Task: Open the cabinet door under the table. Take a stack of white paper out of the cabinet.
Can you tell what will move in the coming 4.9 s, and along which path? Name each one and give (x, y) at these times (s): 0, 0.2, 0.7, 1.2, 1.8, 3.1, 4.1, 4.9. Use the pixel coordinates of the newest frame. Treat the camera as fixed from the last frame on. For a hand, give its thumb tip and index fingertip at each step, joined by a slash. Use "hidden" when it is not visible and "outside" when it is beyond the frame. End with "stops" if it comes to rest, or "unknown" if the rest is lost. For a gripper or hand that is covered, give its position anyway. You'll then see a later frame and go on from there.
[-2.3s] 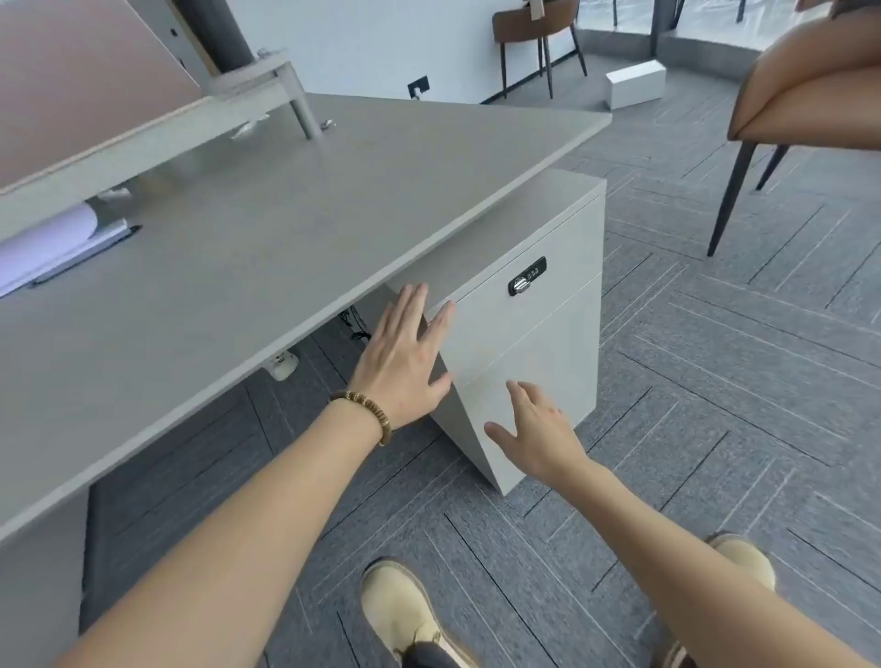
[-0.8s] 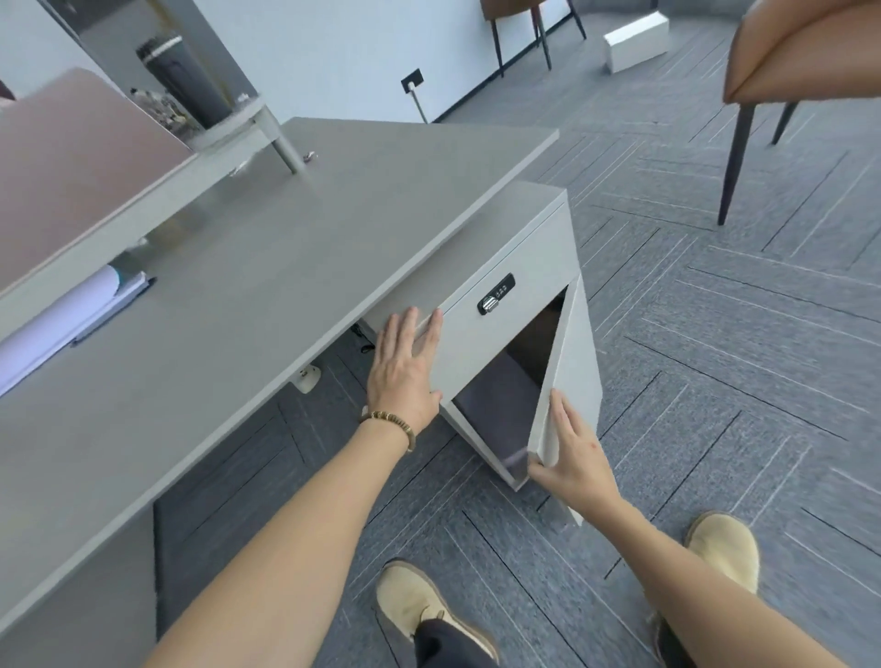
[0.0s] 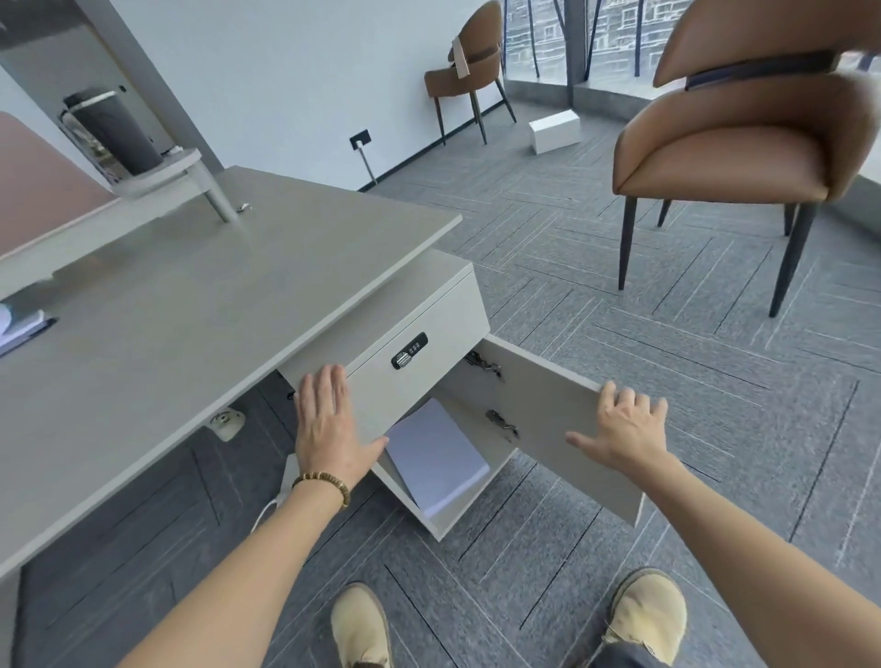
grey cabinet door: (564, 421) (572, 423) (553, 386) stops
stack of white paper: (435, 455) (435, 455) (435, 455) (435, 455) (434, 446) (462, 469) (466, 481) (479, 484)
left hand: (387, 442)/(335, 371) (396, 435)/(334, 378) (441, 469)/(402, 414) (455, 470)/(419, 449) (449, 477)/(410, 475) (493, 504)/(442, 505) (474, 509)/(453, 517) (485, 536)/(454, 544)
right hand: (563, 435)/(613, 389) (551, 418)/(597, 371) (499, 405)/(515, 375) (469, 448)/(483, 438) (471, 465)/(482, 450) (510, 489)/(515, 483) (499, 500)/(504, 482) (532, 518)/(540, 489)

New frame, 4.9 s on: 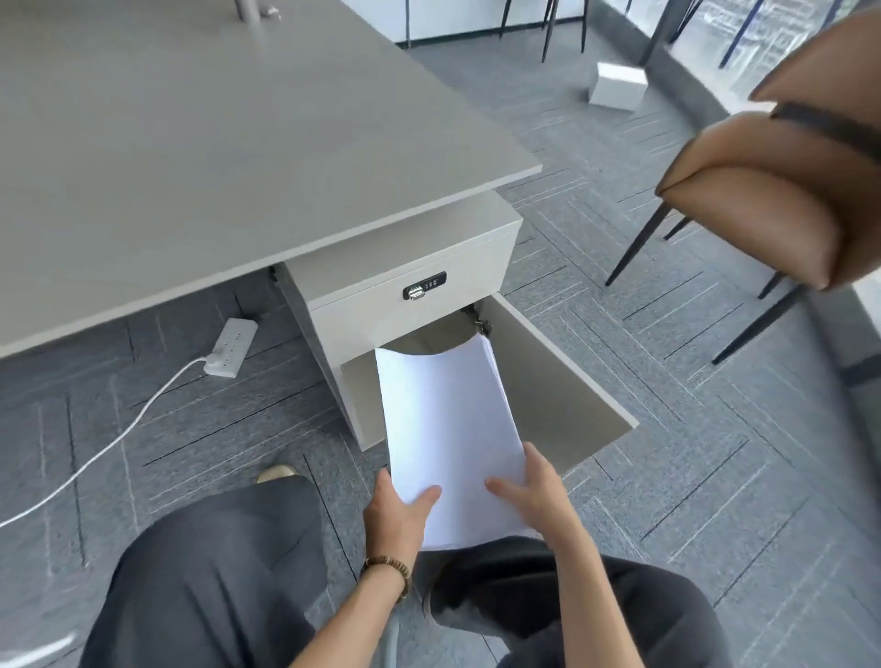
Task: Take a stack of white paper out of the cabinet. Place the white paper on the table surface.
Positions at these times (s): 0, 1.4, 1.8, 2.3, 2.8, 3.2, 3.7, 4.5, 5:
stack of white paper: (450, 441) (106, 144) (80, 101) outside (87, 17) outside (66, 5) (188, 35) (280, 36)
left hand: (440, 488)/(405, 482) (18, 228)/(5, 188) (3, 166)/outside outside (39, 109)/(3, 66) outside (14, 76)/outside (163, 94)/(118, 54) (263, 75)/(231, 62)
right hand: (488, 487)/(500, 462) (193, 203)/(207, 138) (149, 143)/(166, 112) (172, 38)/(179, 20) (202, 95)/(184, 52) outside outside (256, 56)/(273, 64) (329, 36)/(336, 24)

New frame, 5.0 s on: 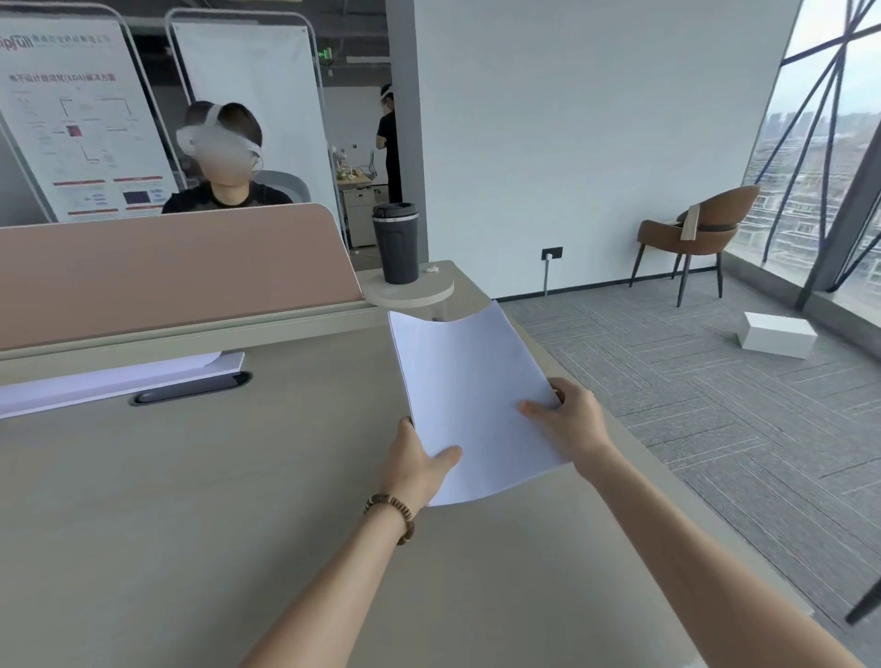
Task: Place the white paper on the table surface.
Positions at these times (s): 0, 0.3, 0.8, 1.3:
left hand: (457, 448)/(430, 432) (468, 430)/(439, 419) (474, 424)/(435, 418) (471, 420)/(429, 417)
right hand: (523, 407)/(529, 393) (525, 395)/(530, 385) (526, 401)/(539, 405) (521, 403)/(547, 408)

